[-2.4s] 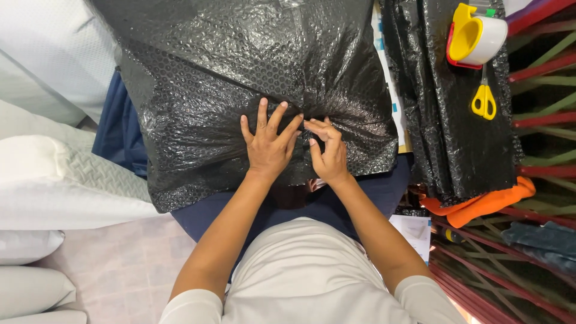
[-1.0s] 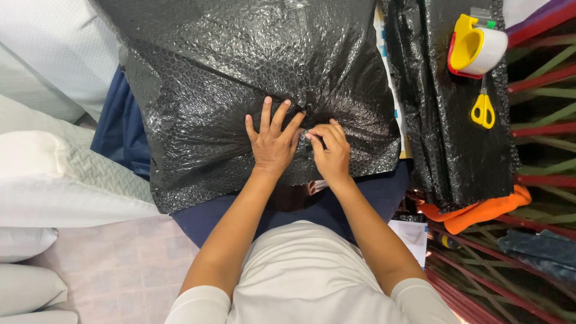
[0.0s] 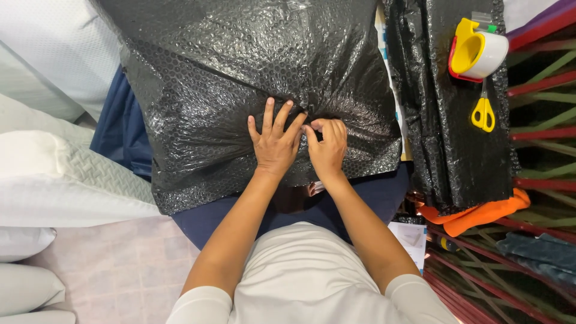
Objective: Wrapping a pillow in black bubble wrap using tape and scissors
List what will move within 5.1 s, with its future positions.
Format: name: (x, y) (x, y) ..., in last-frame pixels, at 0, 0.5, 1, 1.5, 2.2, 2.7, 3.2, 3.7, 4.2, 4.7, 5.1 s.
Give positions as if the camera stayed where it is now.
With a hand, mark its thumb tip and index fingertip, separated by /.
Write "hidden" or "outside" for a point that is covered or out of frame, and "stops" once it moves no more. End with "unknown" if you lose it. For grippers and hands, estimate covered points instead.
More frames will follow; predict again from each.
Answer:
pillow wrapped in black bubble wrap: (265, 90) (265, 89) (263, 86) (264, 86) (264, 80) (266, 88) (266, 95) (267, 97) (263, 89) (263, 82) (249, 73)
left hand: (302, 125)/(305, 114) (298, 125)/(305, 113) (298, 123)/(305, 112) (298, 121)/(305, 111) (298, 120)/(304, 110) (304, 122)/(305, 110) (277, 183)/(278, 168) (273, 174)/(286, 157) (272, 169)/(283, 162) (271, 162)/(283, 148) (296, 180)/(298, 158)
right hand: (303, 125)/(312, 126) (303, 123)/(313, 126) (306, 123)/(312, 123) (306, 123)/(313, 122) (307, 124)/(328, 122) (313, 124)/(329, 127) (326, 179)/(327, 158) (333, 163)/(328, 162) (303, 163)/(307, 165) (313, 153)/(308, 148) (367, 140)/(377, 128)

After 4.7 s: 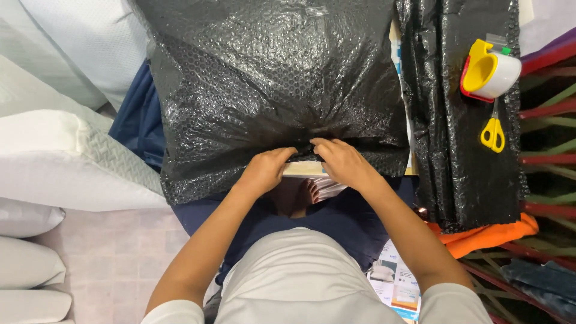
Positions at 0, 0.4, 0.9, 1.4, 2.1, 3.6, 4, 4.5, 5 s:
pillow wrapped in black bubble wrap: (281, 86) (268, 76) (281, 92) stops
yellow tape dispenser: (490, 71) (490, 71) (483, 68) (393, 131) (309, 213) (304, 218) (302, 219) (302, 223) (302, 226)
left hand: (282, 163)/(295, 150) (305, 182)/(308, 160) (331, 157)/(334, 134) (351, 139)/(341, 119) (318, 204)/(314, 173) (312, 205)/(314, 191) (311, 205)/(309, 195) (309, 217)/(302, 182) (311, 228)/(307, 188)
right hand: (324, 158)/(319, 152) (378, 149)/(388, 137) (460, 83)/(494, 83) (367, 164)/(393, 152) (315, 193)/(322, 182) (323, 185)/(328, 190) (321, 182)/(326, 187) (319, 186)/(322, 187) (317, 184)/(319, 188)

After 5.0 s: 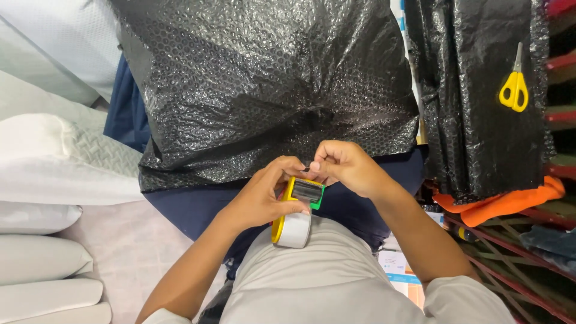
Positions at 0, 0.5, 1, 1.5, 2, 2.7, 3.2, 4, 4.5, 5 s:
yellow tape dispenser: (296, 211) (299, 210) (318, 212) (295, 205) (278, 206) (263, 212) (258, 217) stops
yellow-handled scissors: (515, 85) (515, 85) (515, 85) (515, 85) (513, 85) (362, 179) (341, 174) (336, 172) stops
left hand: (308, 211)/(302, 170) (307, 213)/(306, 172) (314, 215)/(319, 174) (302, 204)/(308, 163) (288, 199)/(298, 160) (285, 202)/(289, 159) (283, 208)/(288, 163) stops
right hand: (314, 166)/(317, 170) (312, 166)/(318, 168) (318, 164)/(314, 163) (471, 84)/(478, 87) (513, 97)/(522, 106) (357, 191)/(359, 176) (349, 190)/(350, 177) (352, 181)/(347, 175) (349, 178)/(348, 175) (354, 178)/(348, 172)

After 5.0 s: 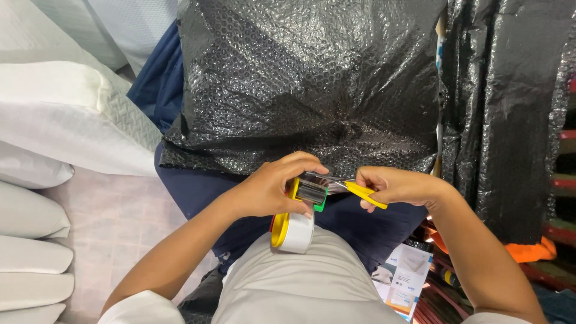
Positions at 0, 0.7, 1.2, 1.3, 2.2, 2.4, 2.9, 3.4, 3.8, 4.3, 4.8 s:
yellow tape dispenser: (297, 214) (296, 215) (297, 213) (299, 213) (367, 182) (388, 169) (534, 111) (564, 96) (555, 88) stops
yellow-handled scissors: (356, 190) (350, 188) (349, 191) (353, 190) (539, 166) stops
piece of clear tape: hidden hidden (324, 168) (324, 164) (349, 117) (360, 105) (331, 128) (288, 164) (311, 169) (321, 186) (331, 191)
left hand: (307, 215)/(323, 171) (307, 216)/(324, 172) (308, 214)/(322, 166) (309, 214)/(320, 163) (358, 165)/(343, 118) (375, 154)/(355, 108) (323, 143)/(327, 130) (277, 169)/(282, 162) (294, 166)/(307, 164) (297, 172)/(316, 183) (305, 171)/(324, 185)
right hand: (371, 200)/(365, 193) (361, 197)/(361, 191) (360, 200)/(364, 196) (366, 199)/(367, 192) (441, 197)/(446, 170) (374, 217)/(384, 183) (510, 131)/(517, 125) (551, 111)/(575, 114) (345, 181)/(352, 167) (323, 181)/(326, 185) (334, 188)/(333, 192)

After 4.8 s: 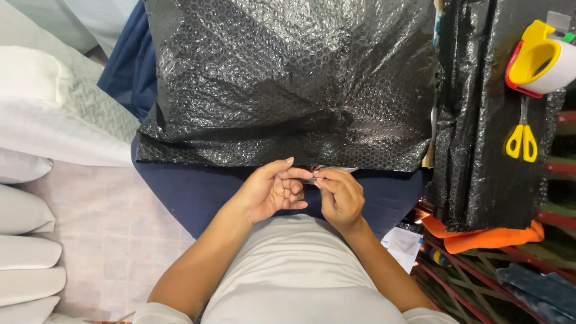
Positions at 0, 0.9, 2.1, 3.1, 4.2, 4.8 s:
pillow wrapped in black bubble wrap: (292, 67) (292, 74) (291, 56) (289, 42) (288, 34) (287, 30)
piece of clear tape: (314, 178) (331, 174) (296, 141) hidden hidden hidden
left hand: (287, 158)/(307, 173) (285, 152)/(291, 141) (282, 146)/(293, 139) (284, 127)/(286, 119) (281, 116)/(283, 115) (281, 109)/(282, 108)
right hand: (316, 176)/(316, 180) (321, 177)/(334, 168) (309, 141)/(303, 138) (316, 126)/(313, 127) (325, 112)/(327, 117) (324, 104)/(328, 108)

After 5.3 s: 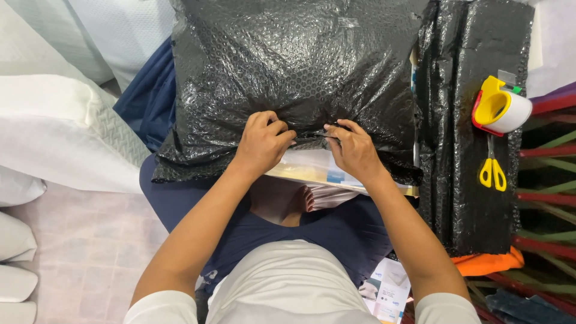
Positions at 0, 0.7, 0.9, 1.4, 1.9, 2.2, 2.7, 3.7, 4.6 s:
piece of clear tape: hidden hidden hidden hidden hidden hidden hidden (306, 154) (327, 148)
left hand: (291, 138)/(293, 134) (292, 138)/(290, 135) (292, 137)/(291, 133) (292, 131)/(290, 130) (291, 130)/(289, 129) (292, 133)/(291, 132) (291, 128)/(291, 127) stops
right hand: (327, 135)/(332, 133) (320, 138)/(324, 142) (322, 133)/(325, 138) (322, 131)/(325, 131) (319, 138)/(323, 143) (320, 131)/(324, 136) (320, 127)/(325, 132) (308, 154)/(309, 154) (311, 146)/(311, 145)

